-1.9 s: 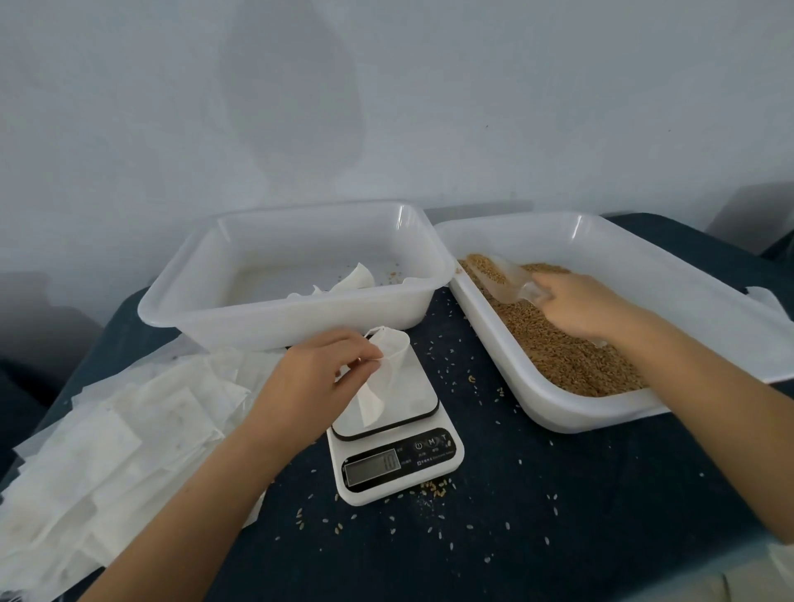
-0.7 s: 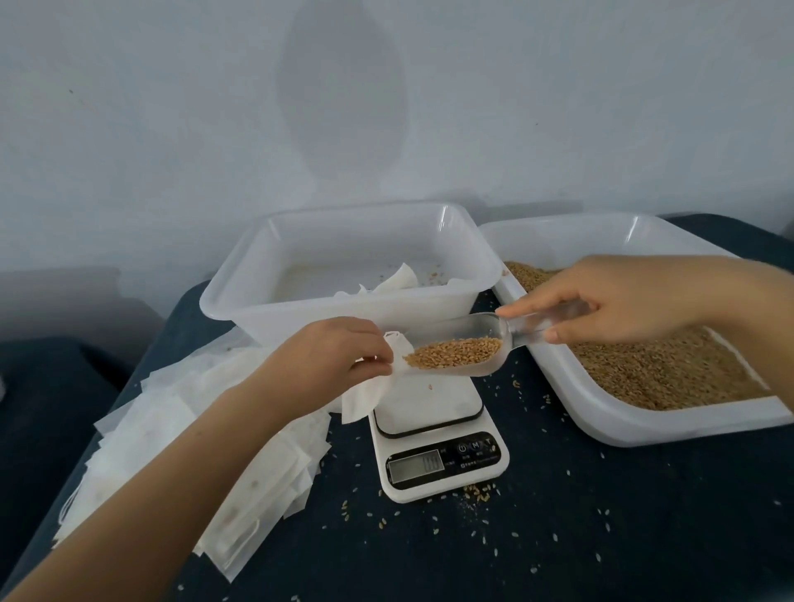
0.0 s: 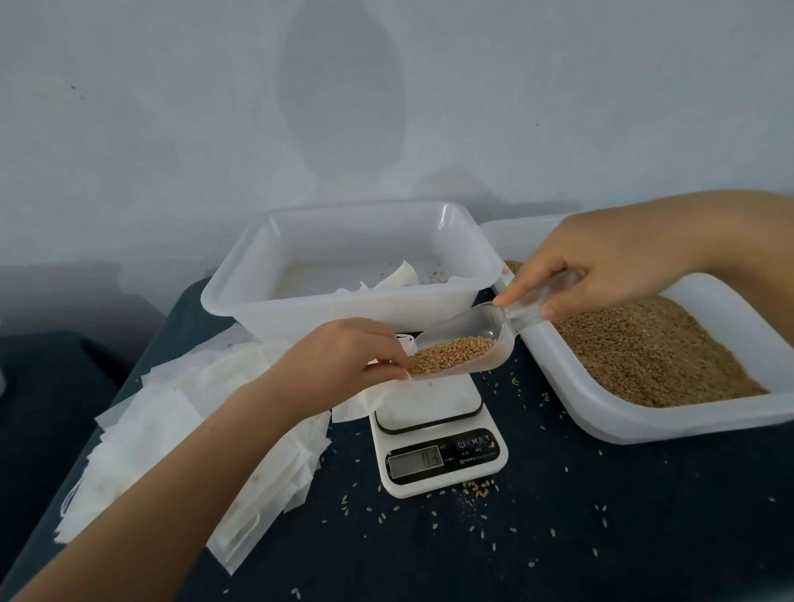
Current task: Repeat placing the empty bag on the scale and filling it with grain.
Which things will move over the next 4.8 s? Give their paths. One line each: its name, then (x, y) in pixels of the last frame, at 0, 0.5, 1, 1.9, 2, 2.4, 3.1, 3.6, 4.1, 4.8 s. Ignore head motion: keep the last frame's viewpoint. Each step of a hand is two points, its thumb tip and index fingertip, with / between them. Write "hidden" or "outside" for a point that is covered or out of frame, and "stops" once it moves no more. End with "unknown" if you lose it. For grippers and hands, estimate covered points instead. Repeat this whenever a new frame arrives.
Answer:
clear plastic scoop: (478, 340) (480, 337) (477, 334) (481, 321) (479, 319) (456, 314) (543, 241) (544, 253) (540, 268) (588, 323)
small white drawstring bag: (370, 390) (384, 391) (387, 393) (391, 388) (391, 388) (396, 384) (418, 366) (445, 381) (445, 381) (467, 386)
left hand: (406, 374)/(406, 372) (408, 372)/(408, 367) (408, 371)/(406, 367) (411, 369)/(408, 367) (411, 367)/(407, 365) (409, 356)/(405, 357) (424, 334)/(418, 339) (422, 349)/(421, 302) (415, 375)/(417, 346) (466, 359)/(472, 355)
right hand: (530, 314)/(483, 310) (536, 313)/(486, 307) (534, 305)/(488, 301) (529, 285)/(484, 291) (523, 283)/(478, 287) (523, 273)/(469, 279) (594, 272)/(578, 231) (572, 286)/(574, 258) (565, 301)/(565, 275) (610, 321)/(616, 321)

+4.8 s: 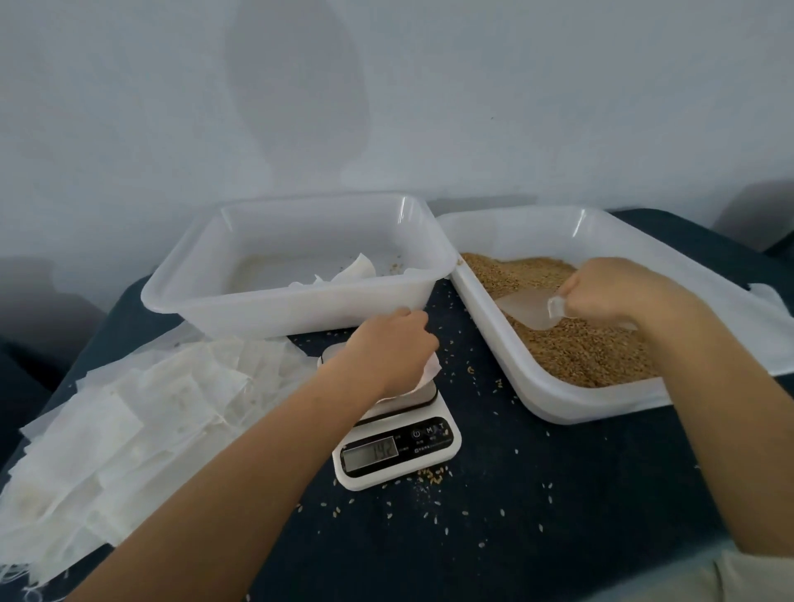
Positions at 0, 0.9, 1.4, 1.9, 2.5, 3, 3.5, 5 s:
clear plastic scoop: (536, 309) (517, 282) (511, 258) (432, 305) (437, 321) (422, 312) (421, 310) (462, 290)
small white drawstring bag: (422, 375) (382, 361) (370, 354) (341, 339) (347, 366) (341, 368) (343, 368) (375, 382)
left hand: (420, 348)/(427, 344) (387, 336)/(379, 346) (363, 332)/(358, 342) (337, 322)/(335, 327) (356, 335)/(356, 339) (354, 334)/(358, 336) (352, 334)/(356, 335) (360, 345)/(376, 322)
right hand: (556, 307)/(562, 307) (535, 286)/(539, 274) (545, 269)/(541, 248) (500, 319)/(465, 288) (495, 312)/(454, 299) (468, 283)/(429, 277) (469, 277)/(432, 276) (523, 321)/(499, 283)

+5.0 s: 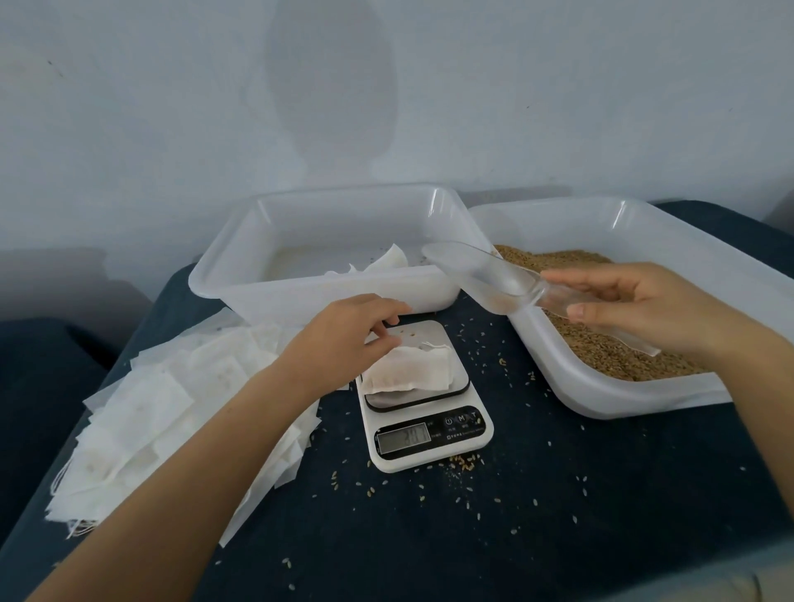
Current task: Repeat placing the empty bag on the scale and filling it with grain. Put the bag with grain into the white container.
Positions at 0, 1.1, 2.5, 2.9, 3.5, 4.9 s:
clear plastic scoop: (499, 281) (549, 276) (546, 300) stops
small white drawstring bag: (409, 370) (433, 371) (409, 226) (419, 262) hidden hidden
left hand: (396, 334)/(412, 311) (442, 406)/(439, 369) (314, 339)/(316, 325) (287, 379)/(279, 339) (251, 379)/(261, 368) (361, 451)/(350, 434)
right hand: (561, 313)/(539, 273) (564, 304)/(565, 307) (420, 200)/(432, 198) (432, 258)/(434, 264) (342, 264)/(332, 264) (362, 450)/(363, 396)

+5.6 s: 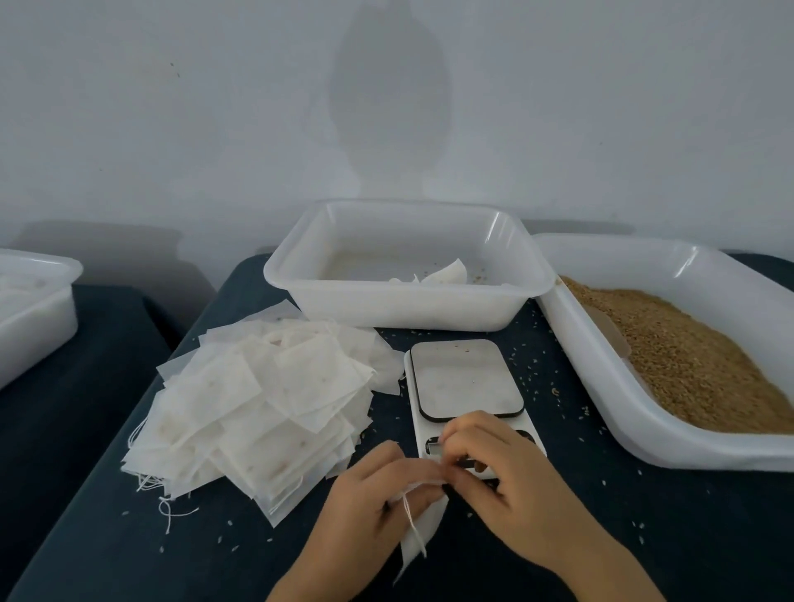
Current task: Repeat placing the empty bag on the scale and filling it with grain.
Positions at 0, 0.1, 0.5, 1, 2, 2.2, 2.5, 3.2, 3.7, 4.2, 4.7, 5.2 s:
clear plastic scoop: (610, 335) (610, 335) (610, 335) (610, 335) (610, 335) (610, 335) (610, 335) (600, 332) (589, 315) (587, 305) (606, 291) (559, 280)
small white drawstring bag: (421, 521) (423, 522) (423, 492) (426, 489) (438, 436) (450, 411) (474, 387) (464, 368) (460, 368) (457, 370) (461, 363) (442, 344)
left hand: (443, 485)/(452, 463) (451, 499)/(456, 468) (451, 470)/(446, 432) (464, 468)/(442, 439) (458, 426)/(428, 424) (451, 394)/(438, 386) (467, 375)/(464, 370) (466, 345)/(470, 343) (456, 346)/(468, 345) (452, 348)/(464, 345) (457, 335)/(462, 338) (436, 319)/(440, 323)
right hand: (441, 468)/(444, 472) (443, 463)/(446, 467) (443, 432)/(450, 433) (455, 431)/(460, 432) (447, 421)/(445, 413) (462, 394)/(455, 391) (481, 371)/(473, 363) (630, 384)/(633, 375) (599, 311)/(624, 325) (607, 296)/(627, 309) (638, 295)/(657, 331) (628, 303)/(612, 290)

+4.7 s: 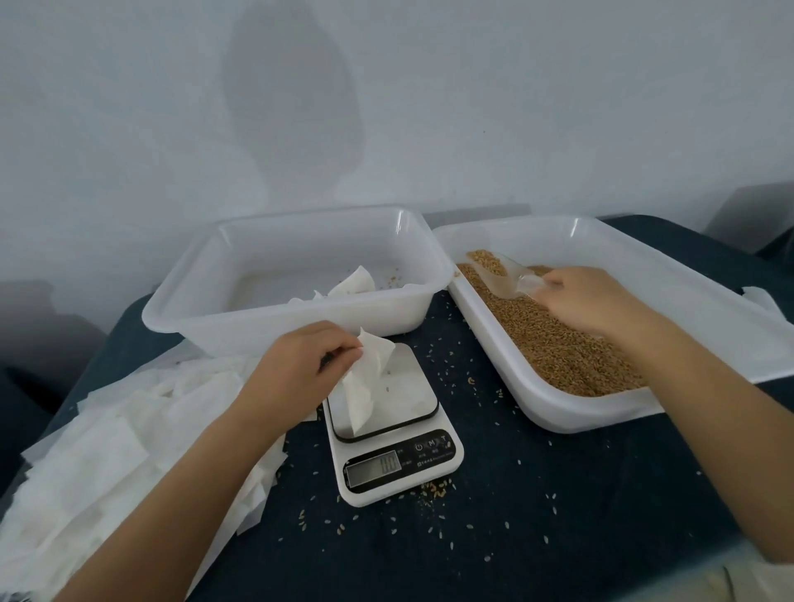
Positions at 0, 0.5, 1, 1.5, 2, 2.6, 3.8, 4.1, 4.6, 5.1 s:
clear plastic scoop: (501, 276) (445, 276) (404, 337) (409, 342) (419, 347) (425, 349) (420, 342) (414, 338) (408, 337) (401, 314)
small white drawstring bag: (363, 379) (343, 362) (337, 377) (336, 379) (332, 392) (342, 397) (348, 398) (350, 398) (350, 395) (348, 380)
left hand: (355, 351)/(361, 352) (333, 337)/(338, 340) (330, 353)/(335, 353) (327, 353)/(336, 353) (344, 356)/(356, 353) (359, 362)/(368, 363) (361, 361)/(373, 358) (360, 361)/(370, 360) (357, 361)/(362, 363) (346, 347)/(354, 348)
right hand: (524, 277)/(547, 307) (502, 291)/(486, 282) (474, 340)/(444, 331) (477, 331)/(446, 320) (478, 330)/(451, 326) (477, 325)/(453, 327) (471, 311)/(473, 302) (457, 304)/(453, 296) (452, 304)/(448, 295) (448, 277)/(444, 266)

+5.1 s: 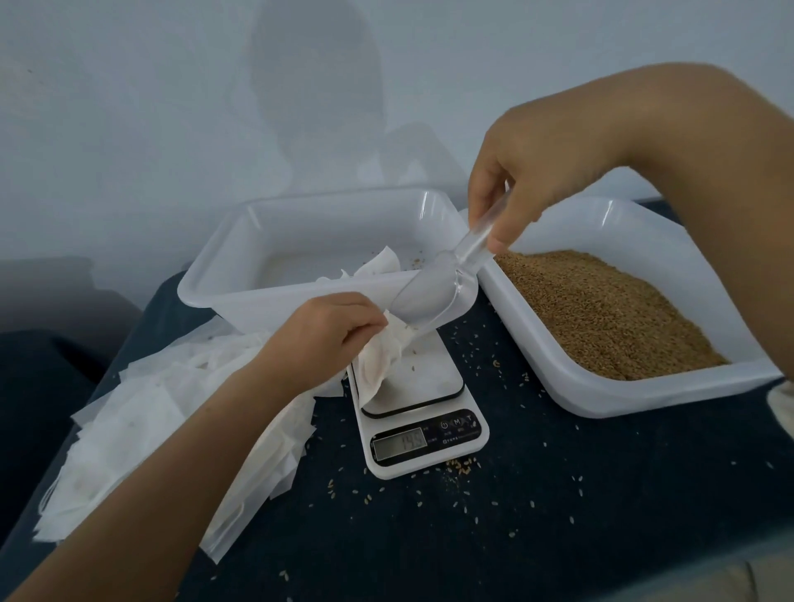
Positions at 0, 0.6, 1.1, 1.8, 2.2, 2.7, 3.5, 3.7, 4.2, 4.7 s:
clear plastic scoop: (440, 289) (465, 240) (510, 234) (524, 274) (534, 297) (569, 339) (545, 294) (528, 291) (534, 254) (438, 296)
small white drawstring bag: (378, 357) (385, 335) (420, 359) (414, 357) (428, 355) (444, 357) (421, 361) (419, 355) (397, 349) (362, 331)
left hand: (376, 325)/(384, 326) (373, 299)/(381, 303) (425, 334)/(445, 309) (384, 357)/(399, 330) (427, 375)/(421, 338) (448, 359)/(442, 317) (426, 318)/(422, 323) (419, 319)/(421, 320) (390, 311)/(392, 315) (347, 313)/(353, 318)
right hand: (486, 254)/(481, 243) (542, 217)/(536, 211) (552, 241)/(549, 248) (545, 276)/(557, 289) (548, 301)/(570, 299) (471, 291)/(461, 293) (572, 282)/(589, 287) (537, 284)/(562, 294) (572, 262)/(585, 271) (521, 298)/(501, 292)

